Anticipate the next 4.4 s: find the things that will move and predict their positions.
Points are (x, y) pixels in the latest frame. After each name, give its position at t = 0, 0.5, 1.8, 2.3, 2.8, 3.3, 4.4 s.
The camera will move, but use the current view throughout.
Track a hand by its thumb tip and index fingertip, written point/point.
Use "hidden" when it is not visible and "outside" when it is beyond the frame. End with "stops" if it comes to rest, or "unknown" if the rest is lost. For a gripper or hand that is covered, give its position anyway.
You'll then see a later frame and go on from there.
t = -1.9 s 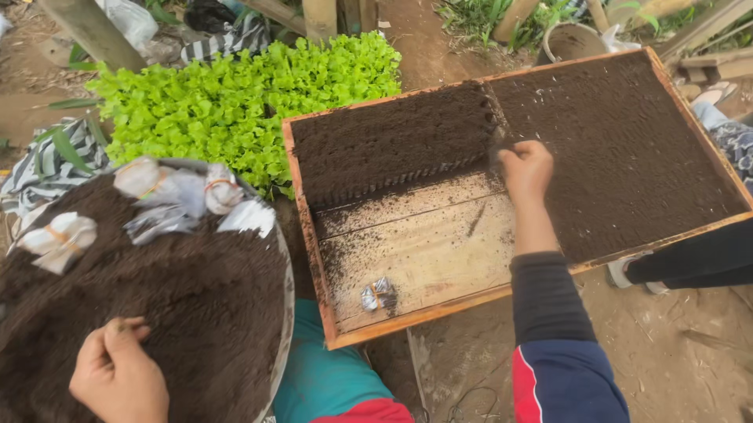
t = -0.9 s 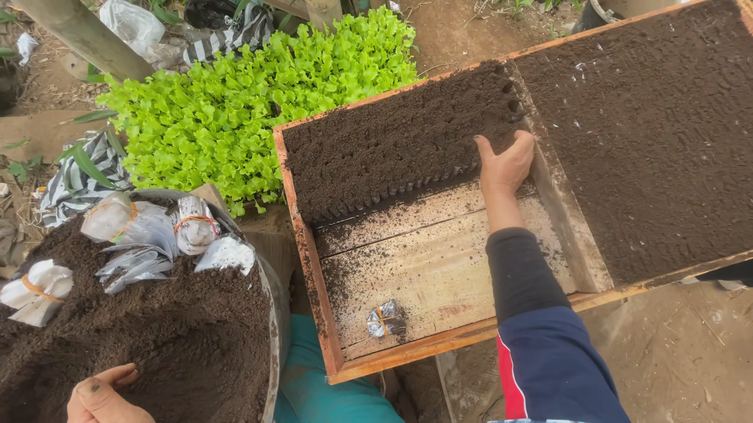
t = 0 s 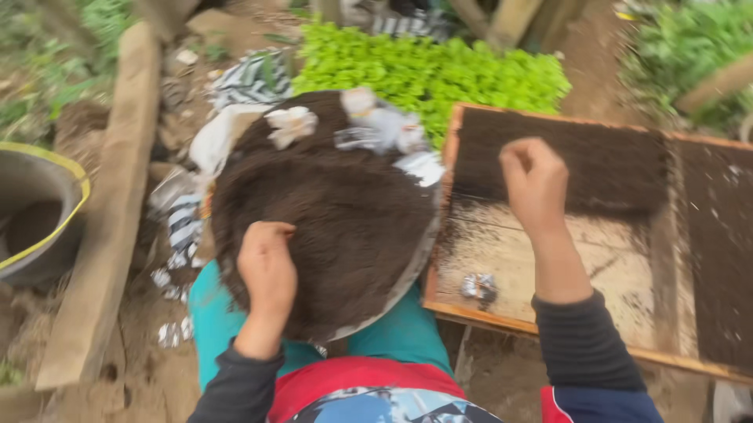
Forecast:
small clear plastic seedling bag: hidden hidden (349, 240) (335, 245) (262, 234) (315, 236) (310, 250)
left hand: (271, 226)/(292, 233) (248, 247)/(273, 256) (346, 243)/(346, 247) (340, 252)/(334, 223) (245, 224)/(250, 211) (310, 248)/(316, 242) (294, 219)/(320, 235)
right hand: (503, 155)/(503, 152) (425, 194)/(431, 194) (372, 216)/(375, 212) (347, 252)/(343, 247) (319, 274)/(308, 258) (335, 183)/(330, 170) (317, 273)/(307, 250)

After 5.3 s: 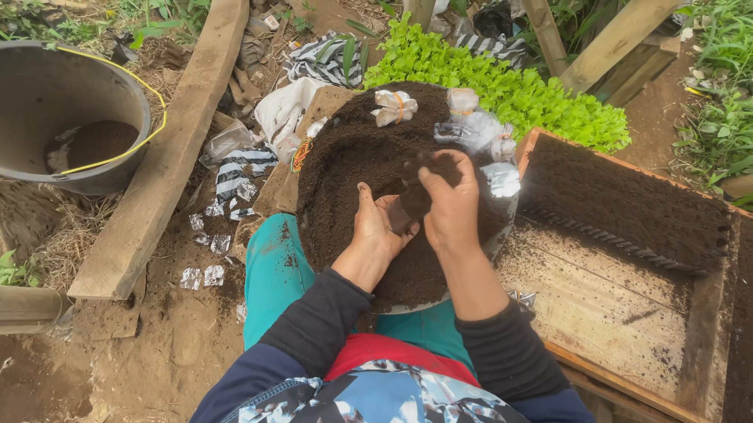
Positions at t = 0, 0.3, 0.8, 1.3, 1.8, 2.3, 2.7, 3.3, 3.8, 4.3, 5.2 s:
small clear plastic seedling bag: (402, 213) (408, 203) (619, 222) (735, 284) (620, 257) (602, 272) (604, 270) (634, 278) outside (747, 267) hidden
left hand: (362, 189)/(403, 198) (370, 175)/(397, 186) (401, 186)/(407, 191) (497, 206)/(508, 219) (606, 232)/(612, 250) (604, 246)/(609, 265) (605, 242)/(611, 261) (609, 240)/(618, 263) (630, 298)/(617, 310) (584, 318)/(569, 327) (560, 318)/(553, 326)
right hand: (417, 168)/(435, 156) (405, 202)/(435, 185) (628, 229)/(641, 228) (742, 287)/(751, 284) (625, 256)/(640, 248) (726, 255)/(740, 268) (702, 246)/(725, 264) (631, 280)/(654, 269) outside (750, 260)/(752, 262) outside/(743, 273)

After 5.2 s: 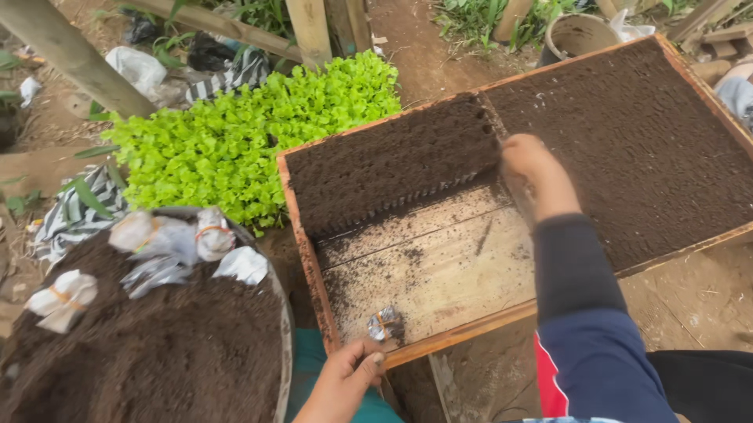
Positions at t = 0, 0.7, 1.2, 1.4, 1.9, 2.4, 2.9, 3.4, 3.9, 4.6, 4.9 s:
loose stack of silvery plastic bags: (241, 266) (241, 266) (241, 266) (241, 266) (241, 266) (223, 272) (210, 303) (231, 287) stops
small clear plastic seedling bag: hidden hidden hidden hidden hidden hidden (168, 395) outside outside outside outside
left hand: (381, 352)/(383, 362) outside outside outside outside outside outside/(146, 415) outside outside outside outside
right hand: (515, 157)/(498, 156) outside outside outside (215, 282)/(234, 270) (199, 308)/(211, 304) (176, 374)/(179, 380) outside outside/(137, 413) (134, 382)/(137, 370) (145, 374)/(140, 380)

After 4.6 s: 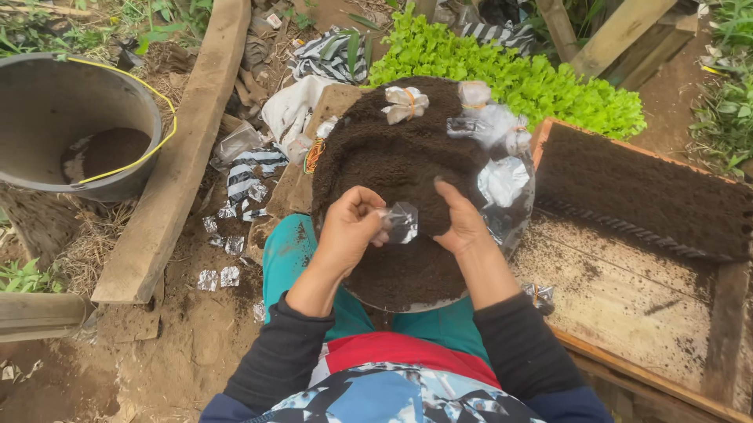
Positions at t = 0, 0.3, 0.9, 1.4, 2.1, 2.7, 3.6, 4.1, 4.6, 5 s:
small clear plastic seedling bag: (400, 222) (402, 229) (415, 227) (417, 227) (396, 219) (410, 213) (540, 198) hidden hidden hidden
small clear plastic seedling bag: (499, 226) (499, 226) (499, 226) (499, 226) (499, 226) (499, 226) (499, 226) (499, 226) (431, 229) (434, 250)
left hand: (381, 213)/(383, 204) (390, 214)/(403, 208) (417, 231)/(424, 229) (419, 224)/(431, 227) (391, 181)/(398, 200) (378, 184)/(404, 193) (402, 212)/(405, 221) (410, 216)/(415, 221) (396, 217)/(401, 220) (434, 241)/(432, 247)
right hand: (428, 185)/(422, 180) (449, 185)/(430, 187) (442, 193)/(449, 177) (437, 257)/(433, 254) (398, 249)/(407, 221) (430, 190)/(447, 179) (543, 201)/(542, 192) (543, 207)/(539, 204) (446, 235)/(438, 228) (461, 219)/(458, 208)

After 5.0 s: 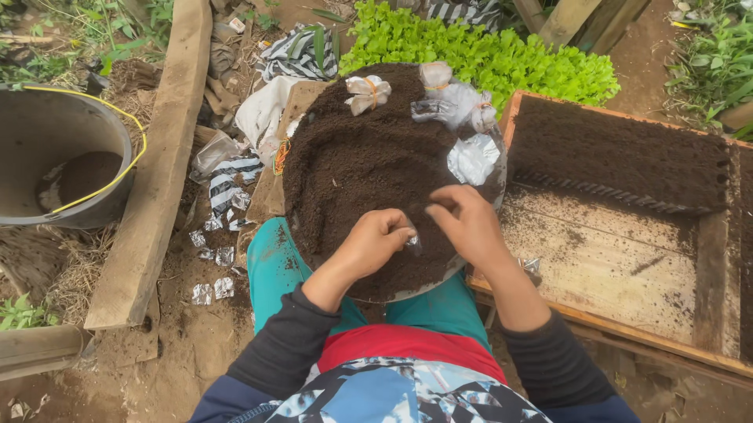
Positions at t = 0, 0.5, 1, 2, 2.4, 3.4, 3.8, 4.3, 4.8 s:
small clear plastic seedling bag: (412, 240) (397, 217) (401, 211) (390, 195) (395, 203) (385, 207) (380, 206) (387, 209) (403, 201)
left hand: (411, 230)/(409, 237) (389, 210)/(395, 224) (386, 215)/(389, 222) (383, 199)/(389, 197) (392, 213)/(401, 200) (366, 170)/(381, 188) (346, 169)/(378, 188) (350, 187)/(387, 189) (357, 177)/(396, 184)
right hand: (434, 206)/(432, 196) (418, 226)/(444, 190) (419, 204)/(416, 206) (410, 142)/(406, 134) (415, 169)/(420, 149) (419, 216)/(423, 195) (402, 191)/(405, 170) (395, 167)/(410, 146) (408, 208)/(418, 191)

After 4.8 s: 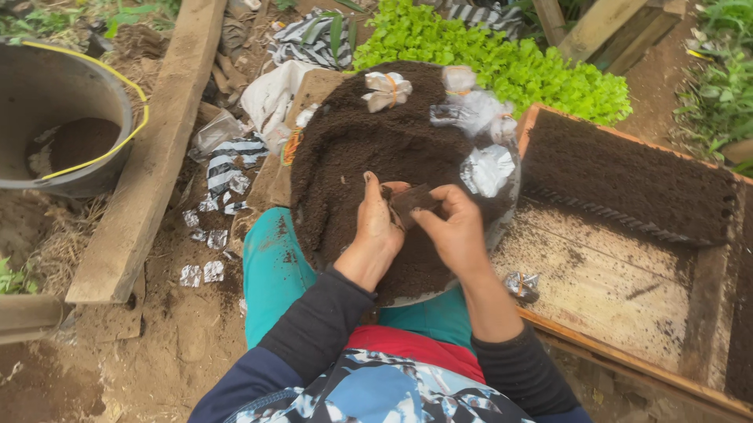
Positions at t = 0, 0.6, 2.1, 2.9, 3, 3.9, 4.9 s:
small clear plastic seedling bag: (411, 206) (530, 193) hidden hidden hidden hidden hidden
small clear plastic seedling bag: (368, 271) (368, 271) (394, 234) (371, 208) (367, 209) (402, 218) (386, 207)
left hand: (366, 176)/(405, 187) (396, 196)/(393, 209) (394, 234)/(393, 242) (359, 202)/(364, 191) (348, 197)/(357, 179) (404, 228)/(404, 216) (379, 169)/(386, 182)
right hand: (416, 213)/(428, 197) (539, 192)/(540, 188) (410, 238)/(412, 221) (381, 220)/(384, 212) (376, 208)/(382, 203) (434, 196)/(439, 167) (374, 250)/(384, 210)

